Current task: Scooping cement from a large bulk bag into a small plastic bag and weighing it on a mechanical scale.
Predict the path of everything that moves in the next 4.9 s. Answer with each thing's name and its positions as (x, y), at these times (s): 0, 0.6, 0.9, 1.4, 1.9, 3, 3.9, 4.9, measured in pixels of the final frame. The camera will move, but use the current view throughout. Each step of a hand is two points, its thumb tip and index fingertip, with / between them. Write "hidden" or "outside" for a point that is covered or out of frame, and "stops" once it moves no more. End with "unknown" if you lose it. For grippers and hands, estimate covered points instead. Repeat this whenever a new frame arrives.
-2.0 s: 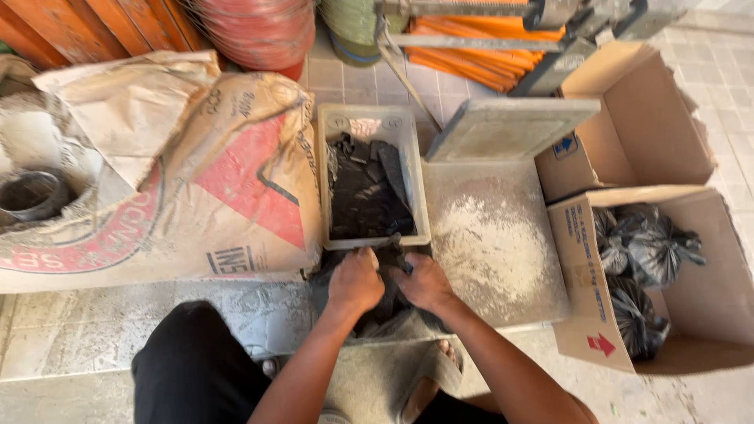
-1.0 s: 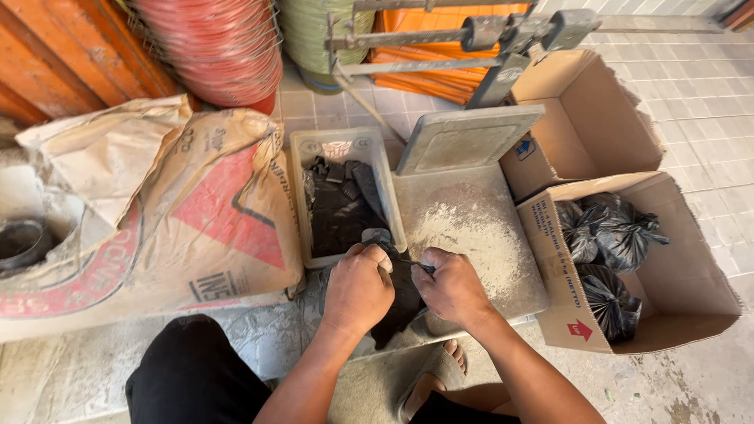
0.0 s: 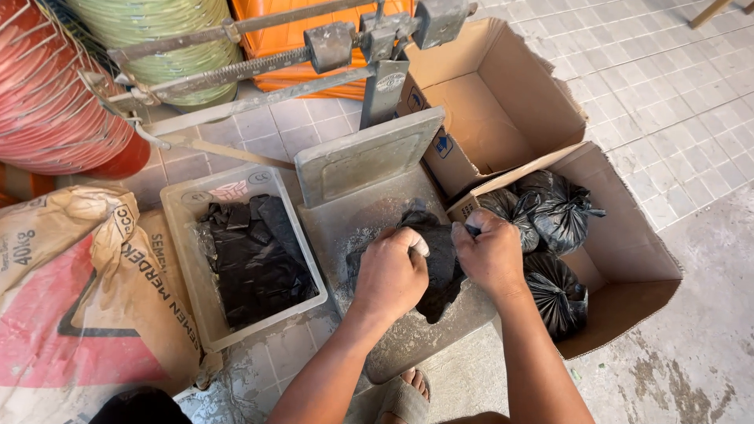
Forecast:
small black plastic bag of cement: (431, 266) (426, 267) (429, 270) (434, 269) (433, 269) (433, 273) (385, 368) (286, 374)
left hand: (413, 254)/(426, 257) (412, 251)/(410, 237) (422, 250)/(409, 225) (423, 249)/(408, 225) (427, 249)/(411, 224) (427, 245)/(410, 224) (366, 310)/(371, 301) (239, 375)/(244, 373)
right hand: (461, 227)/(470, 242) (449, 236)/(462, 229) (447, 239)/(463, 227) (449, 240)/(465, 226) (449, 242)/(464, 228) (449, 243)/(462, 232) (424, 304)/(441, 315) (313, 327)/(331, 326)

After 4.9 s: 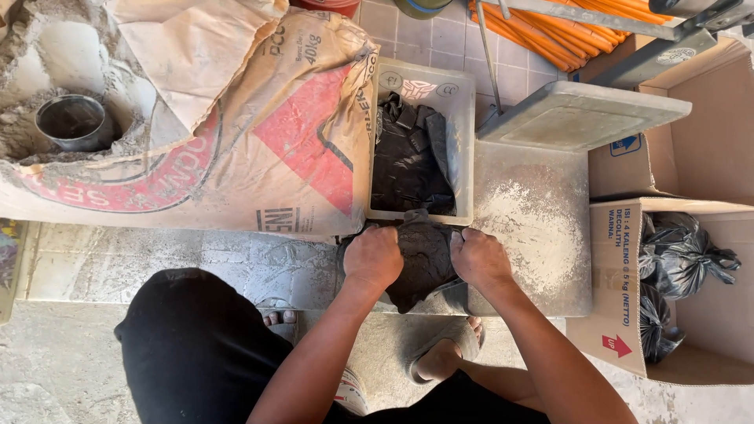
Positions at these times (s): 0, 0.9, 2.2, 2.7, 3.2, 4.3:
small black plastic bag of cement: (418, 265) (416, 287) hidden hidden hidden hidden
small round metal scoop cup: (73, 122) (73, 122) (73, 122) (78, 109) (59, 86) (92, 102)
left hand: (389, 245)/(389, 246) (420, 244)/(411, 229) (91, 123)/(68, 105) (93, 129)/(73, 109) (55, 115)/(46, 92) (87, 118)/(69, 89)
right hand: (454, 240)/(462, 247) (438, 240)/(450, 217) (122, 94)/(127, 78) (117, 93)/(136, 100) (91, 91)/(95, 61) (140, 120)/(133, 82)

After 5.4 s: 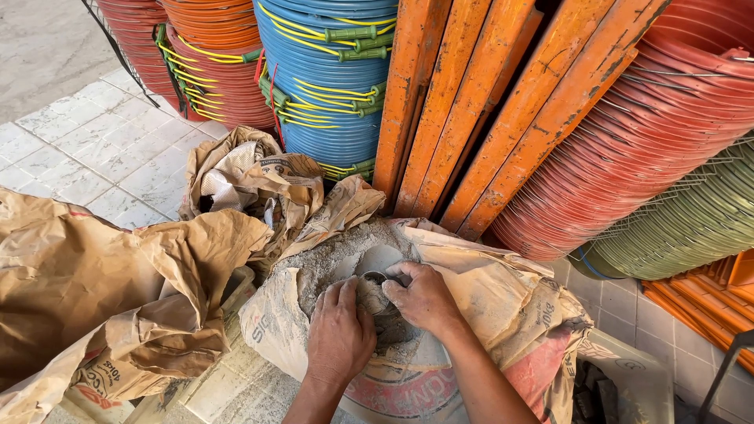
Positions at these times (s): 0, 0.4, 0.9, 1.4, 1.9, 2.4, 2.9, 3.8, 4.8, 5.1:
small round metal scoop cup: (377, 292) (380, 298) (387, 298) (384, 302) (382, 310) (406, 307) outside outside outside outside
left hand: (361, 308)/(355, 279) (362, 306)/(355, 280) (360, 300)/(352, 278) (367, 309)/(353, 284) (371, 318)/(357, 289) (391, 325)/(376, 289) outside/(547, 387) outside outside outside
right hand: (388, 285)/(385, 278) (395, 286)/(389, 284) (400, 289)/(396, 281) (403, 292)/(400, 281) (403, 303)/(396, 292) (430, 303)/(418, 293) outside/(579, 407) outside outside outside

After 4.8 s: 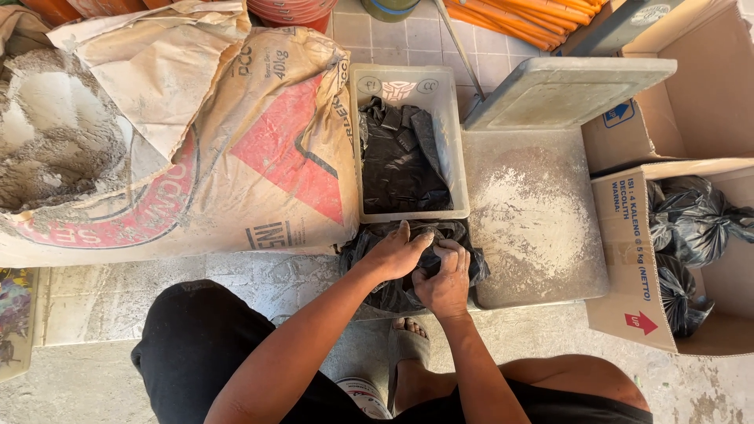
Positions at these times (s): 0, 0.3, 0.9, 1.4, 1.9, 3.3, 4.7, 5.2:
small round metal scoop cup: (426, 250) (431, 249) (434, 250) (434, 254) (438, 238) (43, 123) (64, 146) (65, 134)
left hand: (429, 233)/(405, 222) (418, 245)/(425, 232) (414, 264)/(417, 230) (418, 264)/(421, 234) (419, 249)/(424, 205) (42, 187)/outside (50, 180)/(8, 132) (76, 174)/(1, 125)
right hand: (429, 272)/(435, 250) (431, 275)/(441, 252) (434, 273)/(449, 250) (432, 276)/(448, 253) (432, 260)/(456, 235) (73, 149)/(50, 100) (66, 149)/(83, 143) (80, 107)/(93, 109)

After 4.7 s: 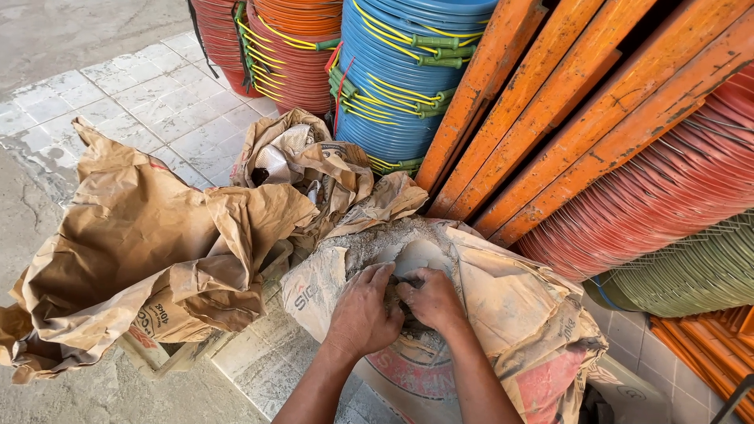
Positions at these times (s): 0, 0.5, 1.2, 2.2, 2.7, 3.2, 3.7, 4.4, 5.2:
small round metal scoop cup: (404, 287) (412, 282) (406, 281) (405, 289) (444, 307) outside outside outside outside
left hand: (392, 309)/(391, 264) (411, 319)/(395, 261) (409, 311)/(395, 259) (413, 313)/(396, 262) (452, 341)/(440, 275) outside/(598, 402) outside outside outside
right hand: (399, 286)/(401, 282) (428, 270)/(425, 270) (424, 273)/(420, 273) (424, 284)/(418, 282) (465, 305)/(450, 302) outside outside outside outside

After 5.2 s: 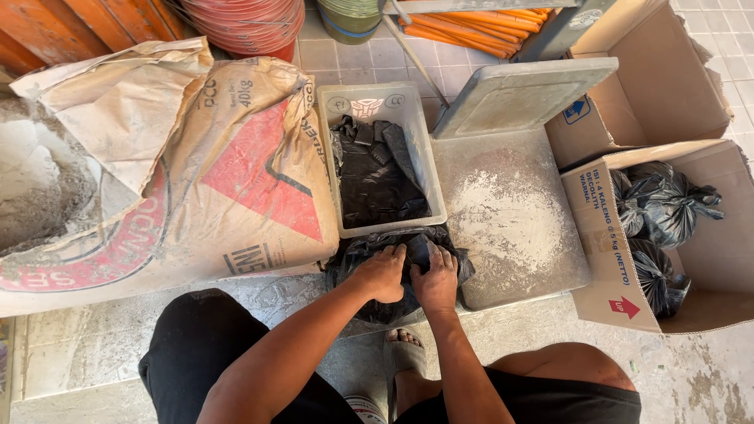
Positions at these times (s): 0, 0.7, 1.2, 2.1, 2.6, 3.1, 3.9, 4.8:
small black plastic bag of cement: (395, 294) (397, 291) (398, 289) (381, 272) stops
small round metal scoop cup: (421, 252) (424, 249) (425, 251) (395, 232) (223, 193) (32, 184) (33, 184) (25, 195)
left hand: (397, 284)/(402, 246) (392, 284)/(395, 248) (400, 281)/(402, 239) (396, 256)/(384, 211) (247, 223)/(196, 162) (77, 205)/outside (58, 196)/(7, 163) (180, 156)/(158, 147)
right hand: (417, 266)/(431, 241) (423, 263)/(440, 242) (438, 253)/(444, 247) (421, 235)/(414, 224) (263, 185)/(261, 181) (84, 160)/(91, 164) (60, 168)/(72, 151) (210, 143)/(212, 132)

